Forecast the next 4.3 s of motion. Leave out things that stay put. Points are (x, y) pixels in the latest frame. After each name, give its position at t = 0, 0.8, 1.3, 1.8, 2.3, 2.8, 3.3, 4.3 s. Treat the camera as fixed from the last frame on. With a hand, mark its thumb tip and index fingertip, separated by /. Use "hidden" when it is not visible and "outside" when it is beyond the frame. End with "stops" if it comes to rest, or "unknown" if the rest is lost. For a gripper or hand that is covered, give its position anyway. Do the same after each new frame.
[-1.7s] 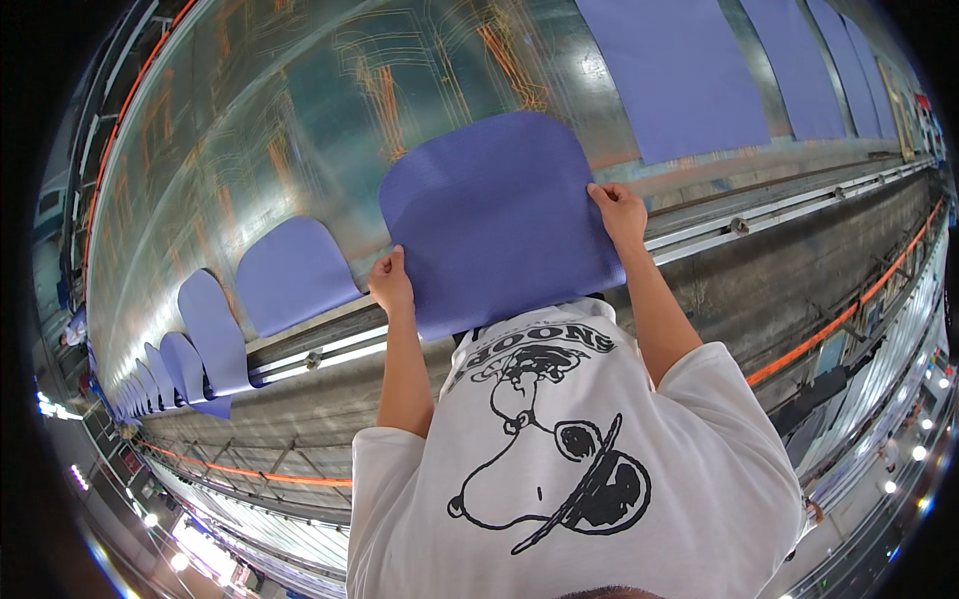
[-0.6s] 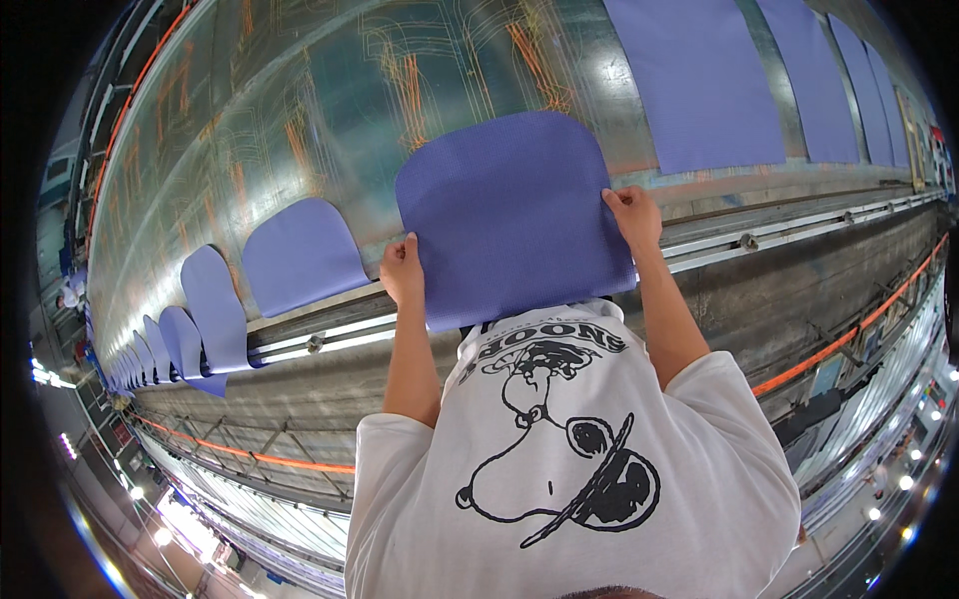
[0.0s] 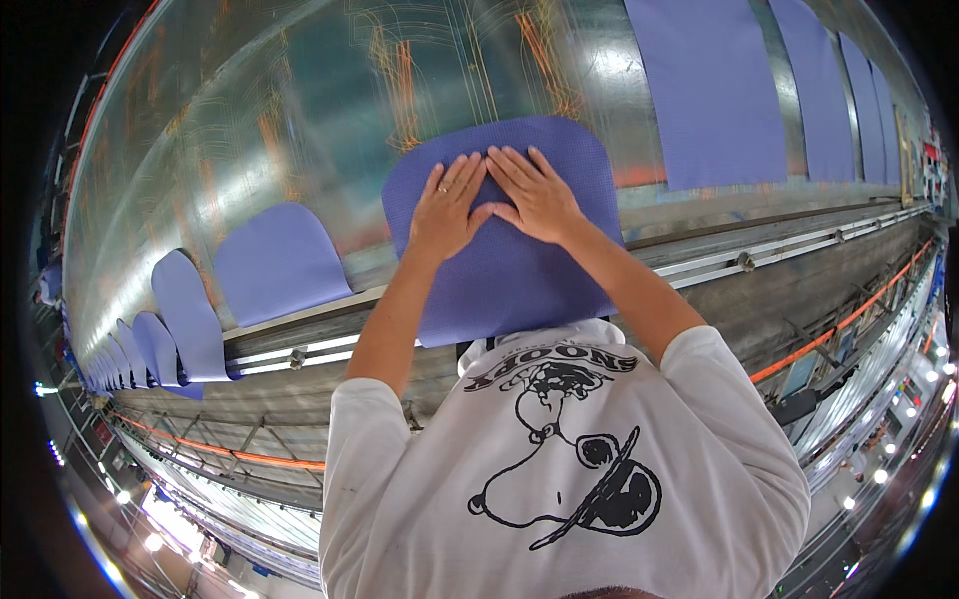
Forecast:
purple fabric sheet with rounded end: (502, 228) (506, 219) (504, 223) (505, 229) (500, 221) (502, 210) (510, 204) (509, 193)
left hand: (492, 205)/(481, 163) (478, 253)/(480, 198) (483, 270)/(466, 265) (447, 319)/(441, 289) (455, 272)/(444, 259) (440, 259)/(430, 248) (526, 278)/(495, 261) (594, 253)/(581, 232)
right hand: (492, 205)/(490, 160) (535, 229)/(525, 191) (551, 247)/(566, 247) (579, 296)/(583, 259) (574, 279)/(584, 243) (583, 227)/(595, 201) (582, 254)/(592, 233) (640, 244)/(639, 227)

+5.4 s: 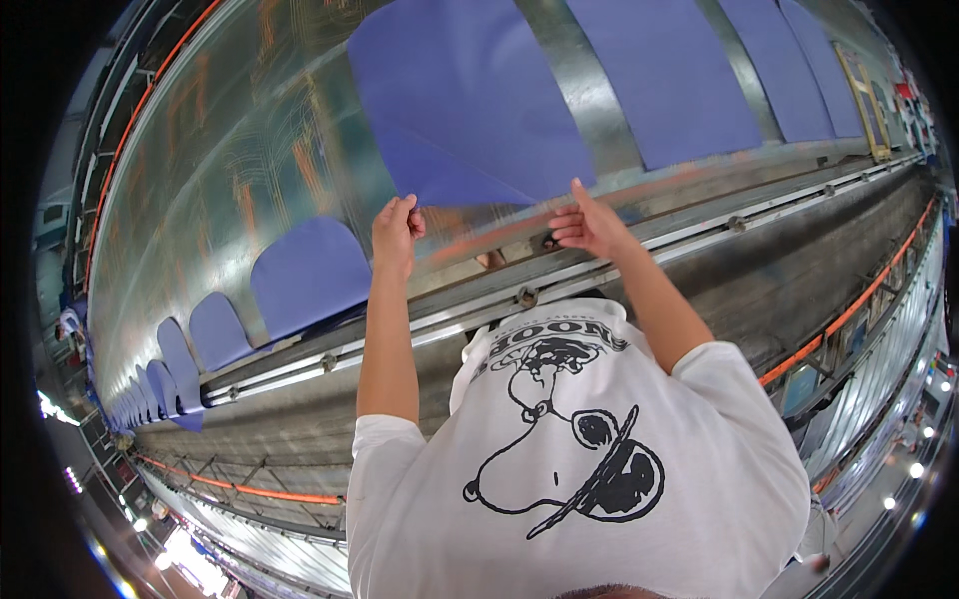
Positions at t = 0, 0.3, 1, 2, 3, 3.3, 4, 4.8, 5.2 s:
purple fabric sheet with rounded end: (468, 102) (468, 73) (492, 169) (503, 228) (506, 218) (520, 226) (513, 225) (509, 233) (505, 232)
left hand: (411, 197)/(412, 211) (393, 113)/(395, 130) (390, 308)/(399, 305) (416, 295)/(413, 289) (408, 255)/(412, 258) (430, 256)/(429, 260) (418, 254)/(420, 262) (416, 258)/(415, 269) (413, 259)/(412, 269)
right hand: (577, 181)/(563, 213) (557, 148)/(557, 192) (608, 206)/(600, 206) (622, 206)/(616, 209) (606, 189)/(603, 192) (610, 200)/(610, 204) (604, 198)/(605, 202) (596, 202)/(598, 206) (593, 202)/(598, 205)

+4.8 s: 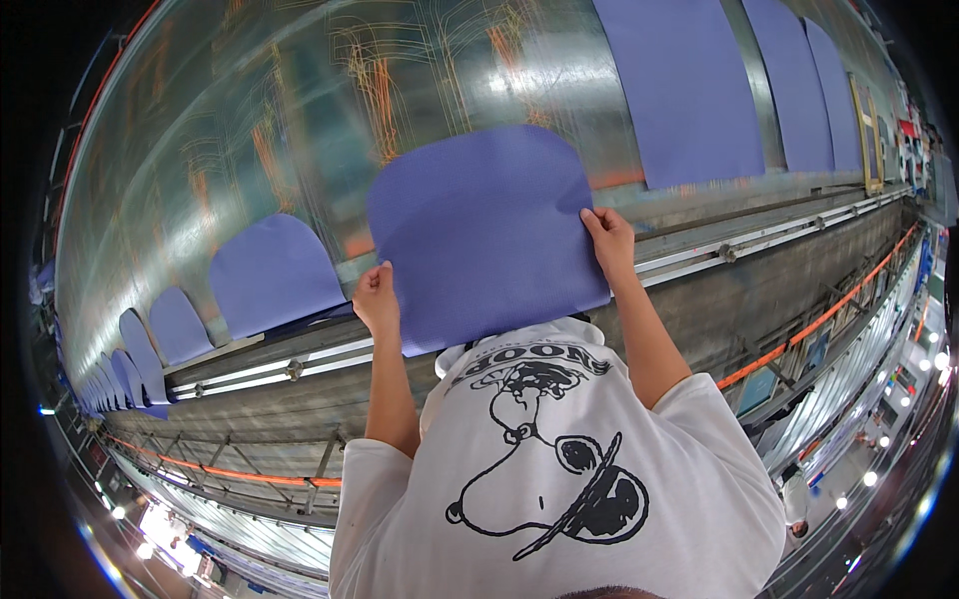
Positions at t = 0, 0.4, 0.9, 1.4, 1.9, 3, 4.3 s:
left hand: (386, 263)/(384, 272) (382, 263)/(381, 272) (378, 263)/(377, 270) (386, 259)/(382, 268) (390, 258)/(389, 264) (449, 189)/(434, 152) (472, 259)/(459, 199)
right hand: (585, 212)/(586, 215) (581, 212)/(586, 214) (580, 209)/(585, 213) (583, 205)/(592, 210) (588, 202)/(598, 208) (487, 194)/(478, 157) (495, 244)/(483, 212)

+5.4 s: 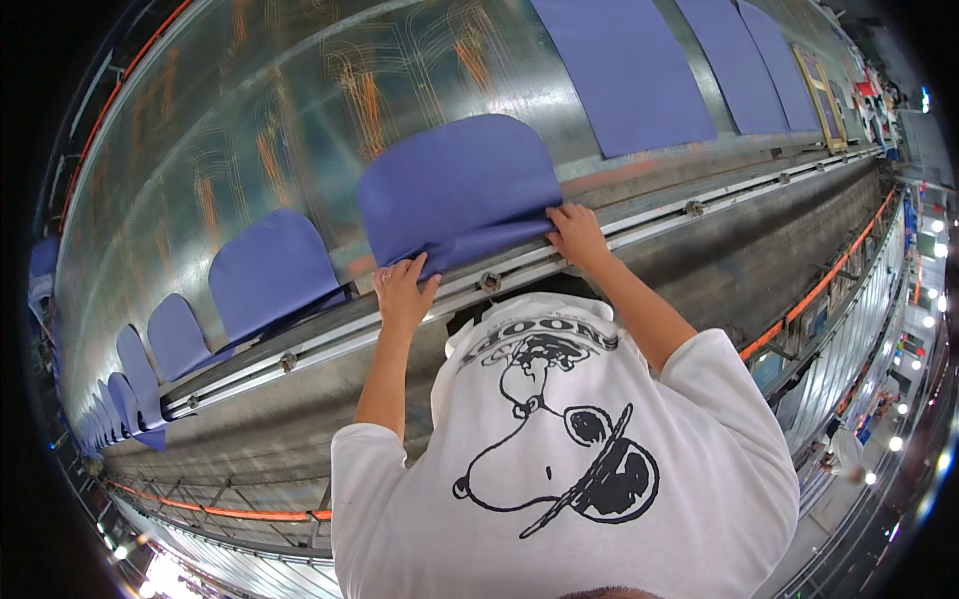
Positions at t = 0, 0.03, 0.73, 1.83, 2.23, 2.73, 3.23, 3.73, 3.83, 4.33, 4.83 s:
purple fabric sheet with rounded end: (629, 70) (629, 70) (629, 70) (657, 50) (728, 85) (660, 141) (671, 163) (671, 169) (666, 159) stops
left hand: (431, 272)/(422, 251) (434, 274)/(424, 254) (483, 236)/(453, 250) (597, 111)/(594, 122) (654, 134)/(650, 143) (588, 195)/(562, 203) (601, 231)/(584, 225) (611, 225)/(593, 222) (608, 208)/(594, 209) (598, 185)/(590, 192) (588, 180)/(583, 191)
right hand: (547, 236)/(548, 218) (545, 236)/(547, 217) (648, 210)/(639, 202) (718, 97)/(720, 108) (785, 132)/(781, 140) (727, 165)/(724, 169) (728, 195)/(721, 195) (723, 184)/(717, 183) (716, 176)/(710, 176) (720, 161)/(716, 163) (707, 147)/(704, 152)

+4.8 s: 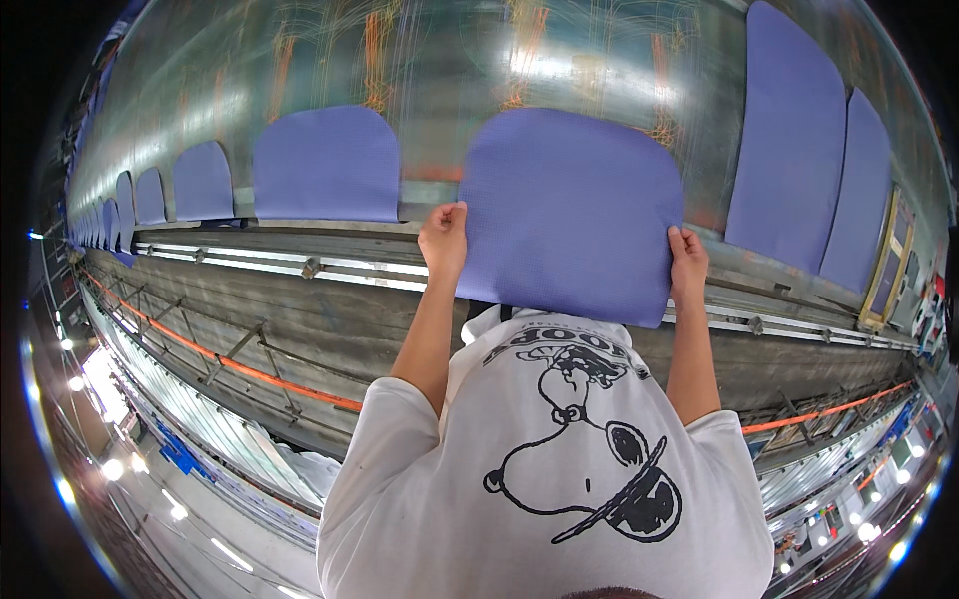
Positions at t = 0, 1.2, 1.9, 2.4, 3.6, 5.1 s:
purple fabric sheet with rounded end: (569, 216) (562, 218) (559, 216) (567, 216) (570, 215) (572, 179)
left hand: (462, 203)/(460, 210) (456, 206)/(451, 214) (452, 207)/(446, 211) (466, 199)/(459, 207) (466, 198)/(453, 189) (539, 260)/(525, 240)
right hand: (674, 229)/(669, 232) (664, 228)/(664, 234) (662, 224)/(666, 230) (669, 222)/(671, 232) (663, 223)/(675, 223) (621, 281)/(629, 259)

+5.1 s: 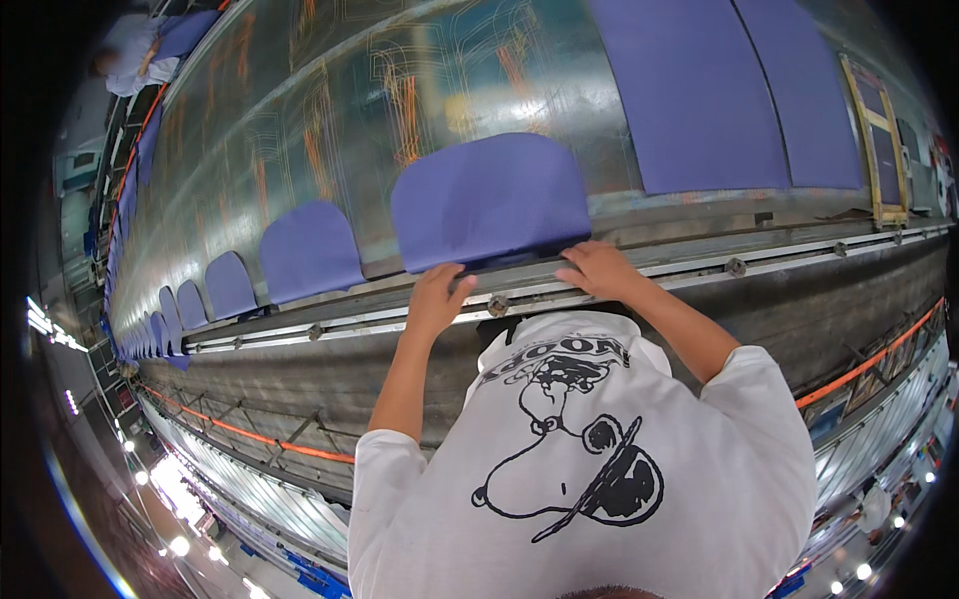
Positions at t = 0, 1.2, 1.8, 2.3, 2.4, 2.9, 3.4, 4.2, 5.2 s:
purple fabric sheet with rounded end: (695, 90) (713, 77) (761, 190) (713, 240) (715, 243) (701, 199) (709, 203) (719, 199) (724, 197)
left hand: (471, 277)/(461, 266) (630, 162)/(628, 176) (650, 310)/(651, 310) (630, 363)/(622, 372) (625, 354)/(612, 355) (611, 233)/(588, 222) (610, 223)/(594, 222) (630, 208)/(621, 215) (625, 203)/(617, 210)
right hand: (562, 274)/(570, 253) (757, 155)/(761, 167) (805, 256)/(790, 256) (763, 304)/(758, 306) (771, 294)/(769, 293) (758, 218)/(758, 212) (760, 196)/(755, 197) (778, 196)/(776, 197) (781, 185)/(780, 186)

